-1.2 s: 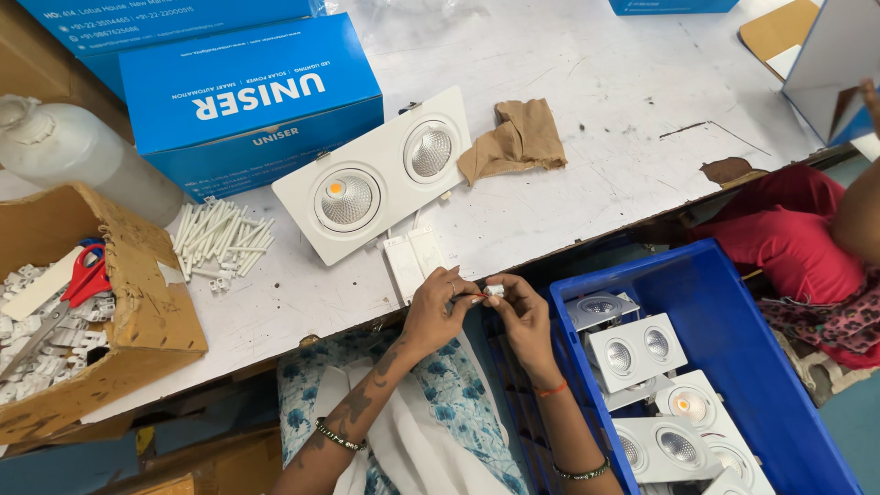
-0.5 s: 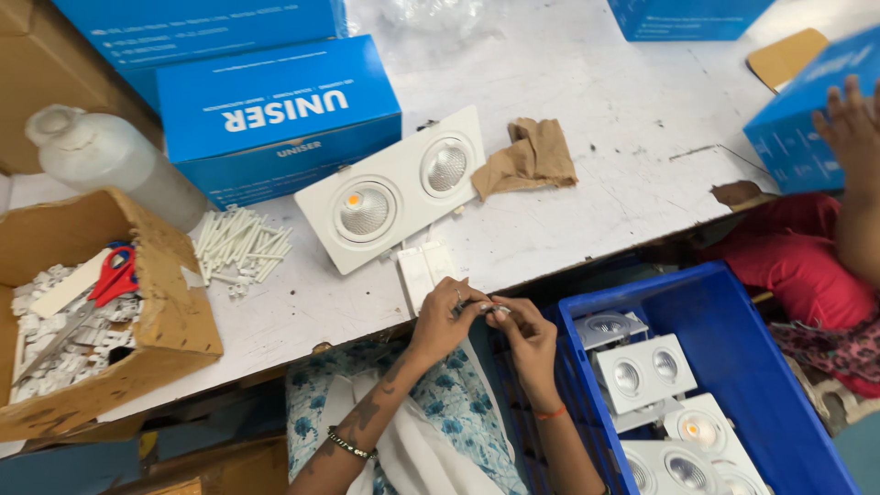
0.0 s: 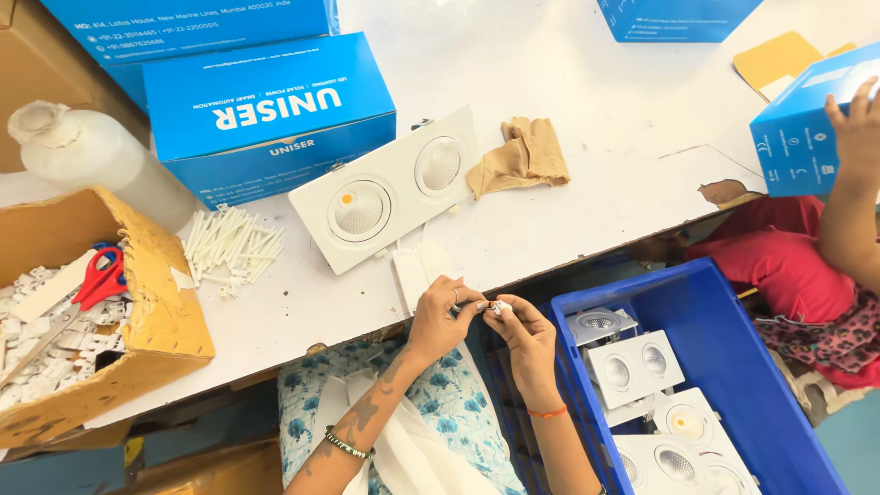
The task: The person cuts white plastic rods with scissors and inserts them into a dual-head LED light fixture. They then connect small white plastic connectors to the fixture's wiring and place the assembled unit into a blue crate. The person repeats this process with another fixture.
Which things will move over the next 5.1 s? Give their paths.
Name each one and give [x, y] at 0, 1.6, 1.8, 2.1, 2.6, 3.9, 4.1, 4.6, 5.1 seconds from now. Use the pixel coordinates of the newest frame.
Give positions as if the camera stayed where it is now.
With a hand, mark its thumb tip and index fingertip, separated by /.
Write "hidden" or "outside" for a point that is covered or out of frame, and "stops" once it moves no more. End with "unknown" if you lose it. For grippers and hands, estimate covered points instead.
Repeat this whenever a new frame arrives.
small white wire connector: [498, 307] hidden hidden [581, 264] stops
left hand: [480, 302]/[483, 300] [399, 292]/[405, 276] [324, 304]/[326, 288] [295, 370]/[298, 352] [361, 367]/[383, 350] [434, 333]/[435, 329] stops

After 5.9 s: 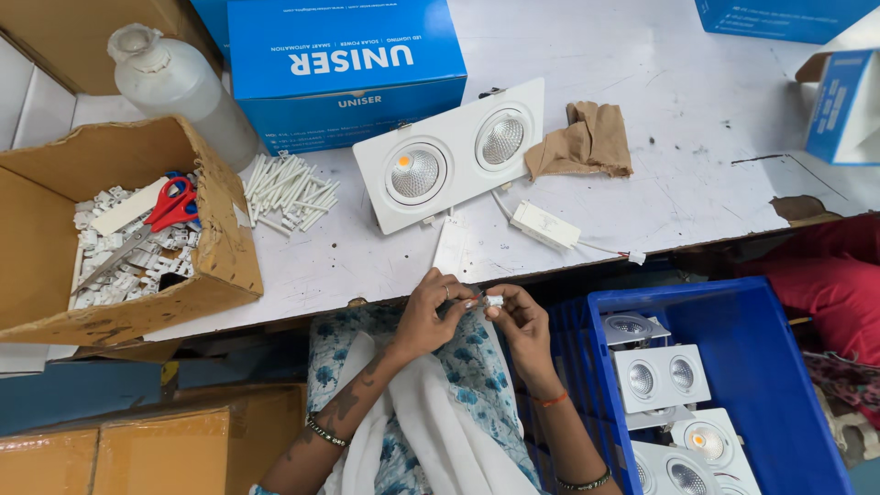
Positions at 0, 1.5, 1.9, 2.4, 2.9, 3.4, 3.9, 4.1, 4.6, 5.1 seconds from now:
white dual-head LED fixture: [452, 154] [452, 154] [452, 154] [452, 154] [452, 154] [445, 153] [442, 144] [449, 152] [567, 61] outside
brown wiping cloth: [584, 143] [584, 143] [584, 143] [584, 143] [559, 106] [567, 146] [440, 154] [457, 125] [584, 30] [469, 147]
small white wire connector: [494, 300] [493, 296] [494, 300] [496, 303] [470, 323] [470, 323] [470, 323] [470, 323] hidden hidden
left hand: [467, 304]/[470, 299] [471, 293]/[473, 289] [469, 298]/[475, 294] [472, 299]/[479, 294] [459, 291]/[461, 283] [389, 195]/[354, 162] [403, 201]/[392, 185] [415, 213]/[400, 185] [437, 217]/[420, 180] [437, 216]/[412, 172]
right hand: [486, 309]/[488, 294] [493, 302]/[489, 287] [490, 306]/[483, 297] [488, 305]/[484, 297] [561, 142]/[567, 113] [563, 139]/[563, 120] [424, 195]/[413, 175] [435, 184]/[416, 128] [551, 55]/[536, 6] [483, 144]/[463, 126]

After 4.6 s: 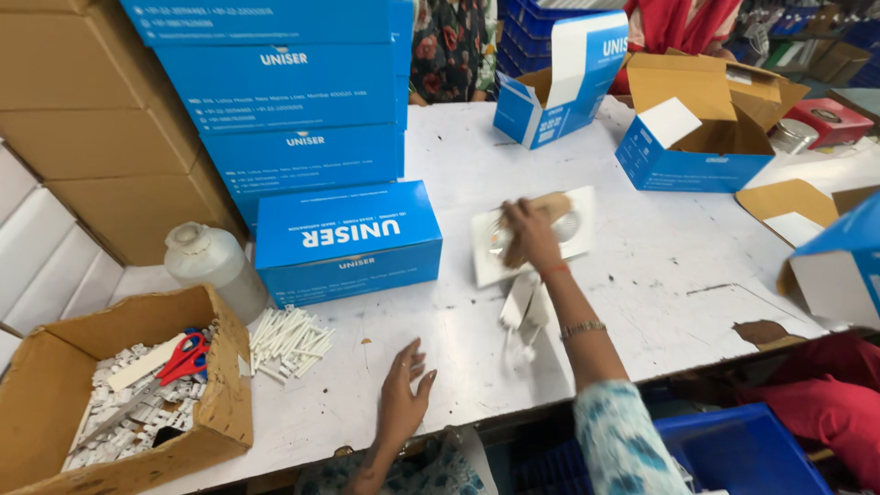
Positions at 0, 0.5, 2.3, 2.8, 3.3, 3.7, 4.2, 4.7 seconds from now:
white dual-head LED fixture: [533, 235] [601, 173] stops
white dual-head LED fixture: hidden hidden outside outside outside [597, 383] [462, 297] [462, 299]
brown wiping cloth: [533, 223] [450, 315] hidden hidden hidden [216, 484] stops
right hand: [520, 232]/[503, 201] [469, 304]/[451, 291] outside outside outside [673, 425]/[642, 385] [488, 285]/[480, 279] [352, 378]/[339, 368]

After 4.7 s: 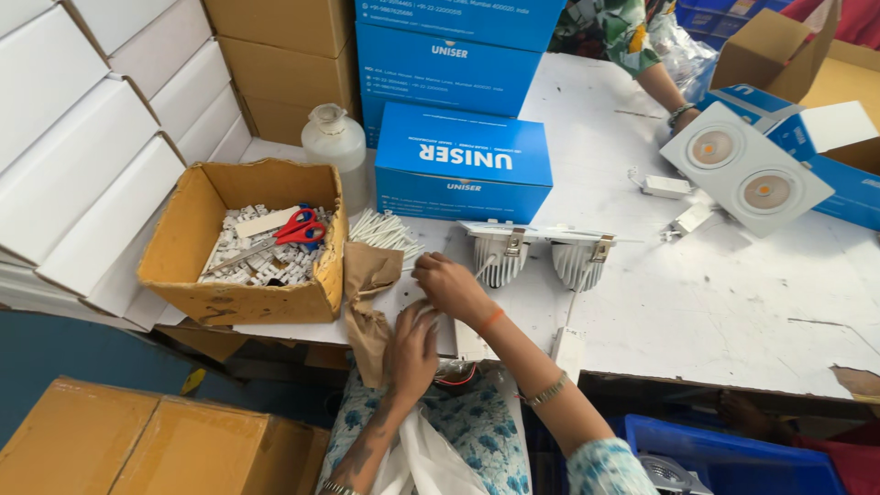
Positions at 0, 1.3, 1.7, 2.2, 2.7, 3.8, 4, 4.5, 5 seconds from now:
thin white plastic sleeve: hidden [432, 239] [525, 314] [546, 343] [540, 347] [524, 356] [523, 352] [529, 327] [516, 324]
thin white plastic sleeve: hidden hidden [532, 316] [548, 344] [544, 348] hidden hidden hidden hidden
left hand: [433, 326]/[436, 308] [465, 373]/[478, 367] [478, 366]/[478, 360] [500, 366]/[505, 361] [503, 365]/[508, 359] [494, 361]/[503, 322] [487, 351]/[498, 318] [495, 332]/[496, 296] [494, 334]/[496, 297]
right hand: [426, 286]/[417, 274] [447, 254]/[443, 249] [515, 325]/[511, 323] [533, 350]/[530, 342] [526, 352]/[525, 353] [508, 357]/[513, 352] [510, 350]/[515, 346] [512, 321]/[512, 332] [578, 324]/[568, 311]

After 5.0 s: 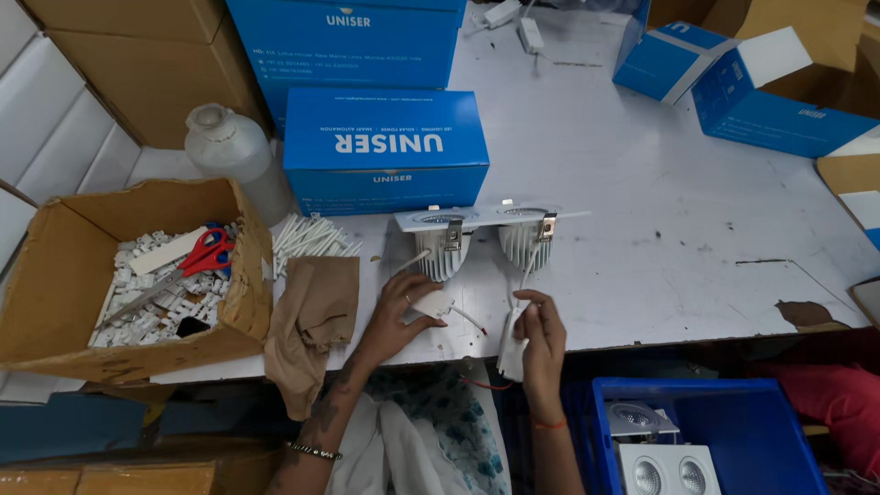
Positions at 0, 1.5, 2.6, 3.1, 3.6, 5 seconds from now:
thin white plastic sleeve: hidden [542, 369] [553, 361] [544, 340] [531, 334] [537, 341]
left hand: [442, 326]/[439, 287] [483, 342]/[493, 333] [494, 346]/[501, 342] [496, 352]/[506, 345] [491, 351]/[506, 345] [485, 354]/[505, 342]
right hand: [525, 305]/[513, 293] [543, 363]/[545, 353] [552, 342]/[547, 321] [559, 331]/[568, 317] [535, 332]/[546, 312] [535, 338]/[537, 336]

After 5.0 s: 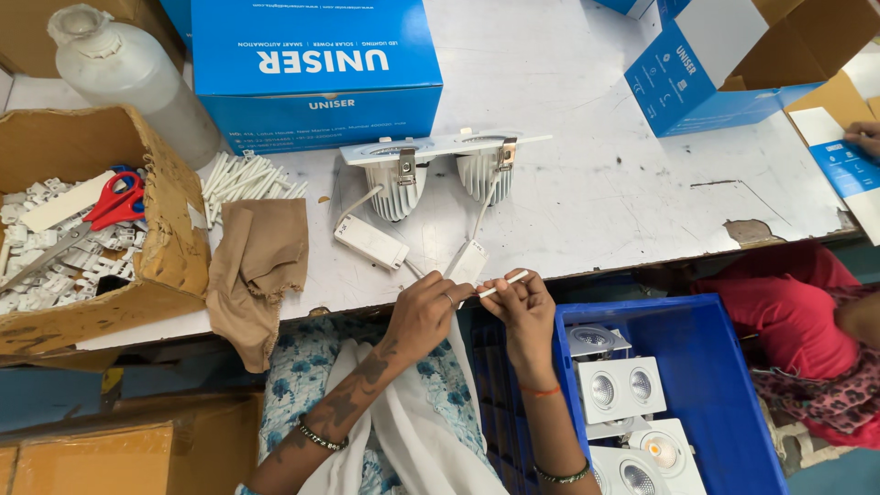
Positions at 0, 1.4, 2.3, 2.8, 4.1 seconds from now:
thin white plastic sleeve: [503, 283] [522, 322] [488, 291] [490, 286] hidden
left hand: [451, 301]/[470, 287] [480, 297]/[510, 275] [481, 284]/[509, 261] [479, 285]/[509, 262] [300, 334]/[299, 319]
right hand: [502, 281]/[503, 279] [517, 321]/[516, 314] [494, 288]/[490, 284] [497, 292]/[497, 294] [143, 273]/[55, 281]

